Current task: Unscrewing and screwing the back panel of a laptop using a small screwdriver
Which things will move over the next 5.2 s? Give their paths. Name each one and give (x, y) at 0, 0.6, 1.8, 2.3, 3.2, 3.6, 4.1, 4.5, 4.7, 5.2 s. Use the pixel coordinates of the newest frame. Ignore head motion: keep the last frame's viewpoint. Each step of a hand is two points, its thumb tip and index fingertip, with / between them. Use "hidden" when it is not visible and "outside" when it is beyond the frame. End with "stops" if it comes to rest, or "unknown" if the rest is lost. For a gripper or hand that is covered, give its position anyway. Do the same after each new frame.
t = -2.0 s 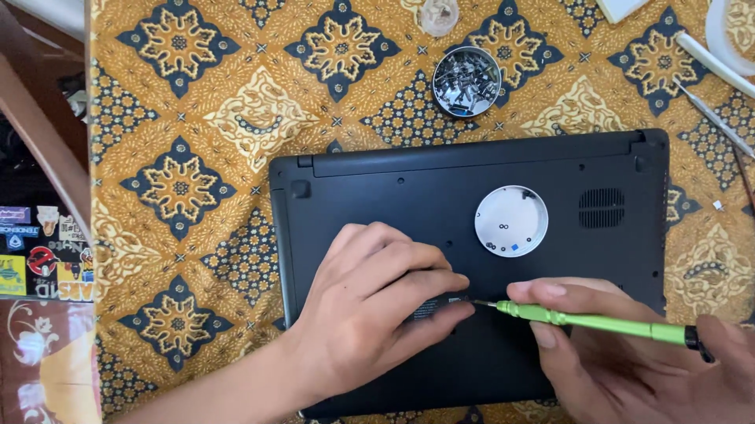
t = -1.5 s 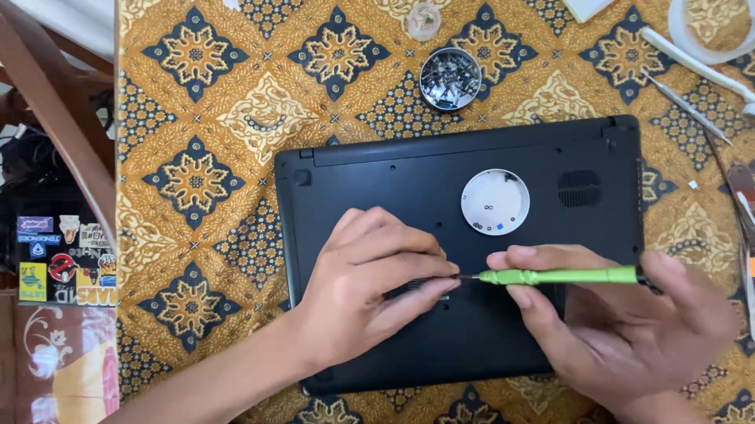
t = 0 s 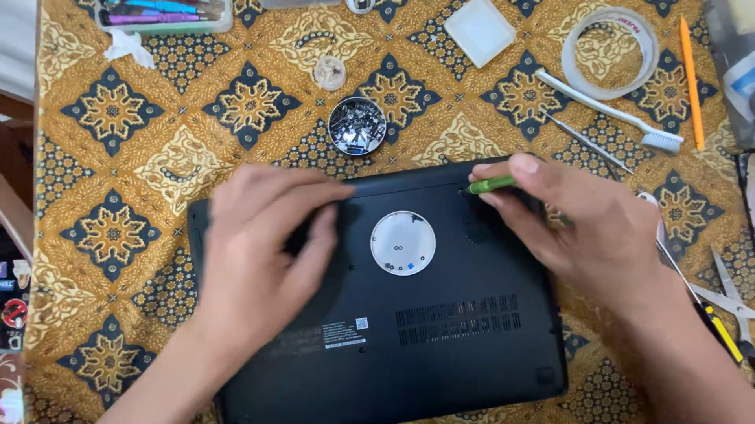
green precision screwdriver: (493, 184) (508, 179) (617, 185) (608, 173) (593, 167) (594, 180) (588, 178) (585, 186) stops
left hand: (331, 209)/(351, 196) (233, 279)/(242, 257) (320, 229)/(315, 197) (311, 227)/(306, 195) (309, 234)/(303, 198) stops
right hand: (496, 203)/(520, 163) (494, 198)/(537, 155) (581, 191)/(590, 169) (589, 180)/(604, 148) (582, 188)/(600, 165) (600, 186)/(579, 170) (596, 186)/(562, 166) (586, 194)/(551, 172) (587, 198)/(554, 173) (591, 191)/(562, 171)

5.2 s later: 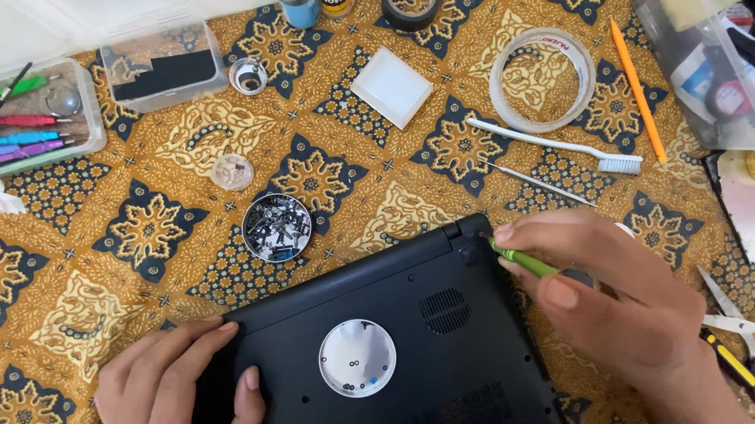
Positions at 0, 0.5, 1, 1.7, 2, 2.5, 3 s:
green precision screwdriver: (534, 265) (534, 247) (538, 237) (530, 245) (543, 240) (536, 242) (547, 234)
right hand: (546, 282)/(511, 246) (515, 262)/(563, 252) (519, 261)/(568, 216) (512, 259)/(552, 237) (503, 245)/(592, 223) (509, 246)/(550, 234) (519, 253)/(601, 195)

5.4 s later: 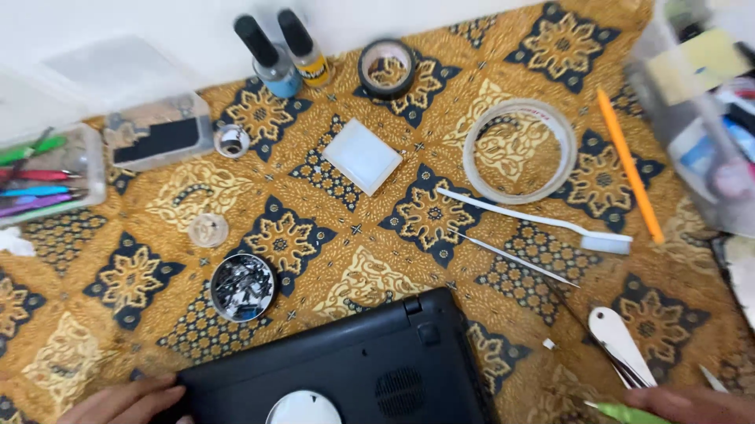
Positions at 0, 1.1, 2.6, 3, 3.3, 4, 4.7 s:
round silver tin lid holding screws: (303, 415) (303, 415) (303, 415) (303, 415) (303, 415) (303, 415) outside
left hand: (177, 420)/(182, 387) outside/(149, 422) outside/(427, 370) outside/(421, 400) outside outside outside

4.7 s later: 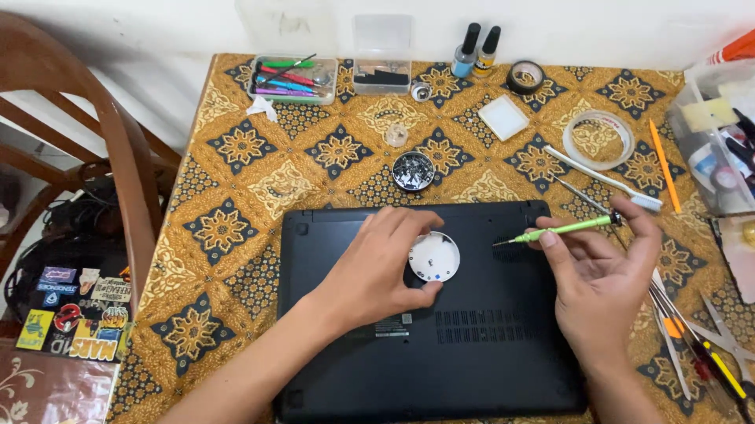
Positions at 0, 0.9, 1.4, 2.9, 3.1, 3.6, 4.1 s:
green precision screwdriver: (560, 228) (545, 203) (531, 211) hidden hidden (522, 203) (516, 206)
round silver tin lid holding screws: (434, 257) (340, 178) stops
left hand: (434, 286)/(437, 226) (337, 178)/(324, 145) (322, 162)/(320, 140) (290, 167)/(312, 142) (290, 167)/(314, 144) (295, 166)/(316, 142) (296, 167)/(316, 144)
right hand: (545, 234)/(607, 206) (530, 216)/(576, 176) (508, 219)/(533, 192) (499, 228)/(496, 215) (512, 220)/(525, 227) (491, 223)/(524, 213) (502, 226)/(507, 201)

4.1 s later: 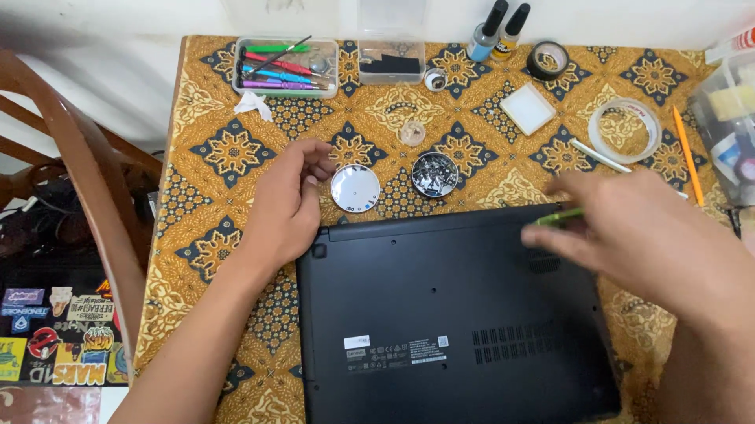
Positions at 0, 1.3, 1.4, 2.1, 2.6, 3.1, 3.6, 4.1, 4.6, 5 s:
green precision screwdriver: (558, 217) (559, 224) (561, 224) (414, 244) hidden hidden hidden hidden (397, 239) hidden
left hand: (308, 182)/(330, 153) (310, 179)/(331, 149) (311, 180)/(331, 149) (305, 180)/(327, 151) (300, 182)/(323, 152) (291, 186)/(319, 150) (284, 183)/(312, 146) stops
right hand: (543, 239)/(546, 210) (588, 237)/(541, 220) (583, 237)/(542, 219) (418, 256)/(427, 255) (422, 236)/(432, 250) (395, 260)/(424, 236) (418, 251)/(410, 247) (425, 240)/(426, 254) (403, 258)/(421, 235) (422, 237)/(426, 248)

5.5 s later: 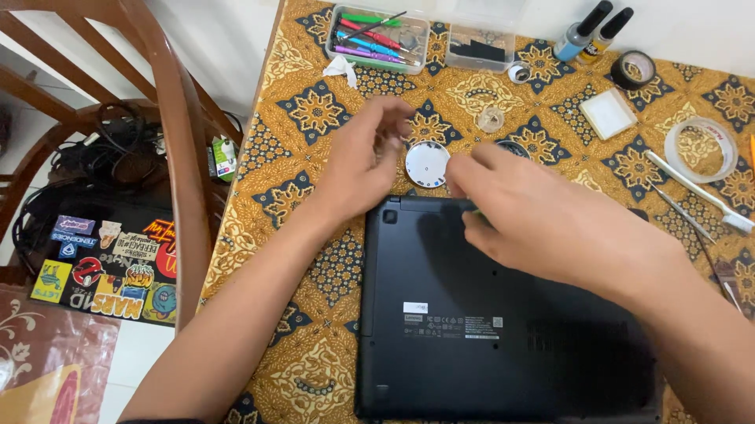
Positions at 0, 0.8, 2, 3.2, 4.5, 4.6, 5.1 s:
green precision screwdriver: hidden (497, 192) (506, 202) (495, 207) (631, 164) (666, 178) (687, 223)
left hand: (393, 147)/(416, 123) (408, 152)/(425, 149) (408, 146)/(425, 146) (404, 147)/(423, 145) (456, 179)/(452, 164) (445, 162)/(445, 153) (414, 138)/(420, 133)
right hand: (474, 225)/(473, 206) (480, 216)/(528, 184) (482, 221)/(529, 187) (477, 222)/(524, 185) (595, 187)/(698, 157) (628, 196)/(733, 169) (650, 233)/(749, 225)

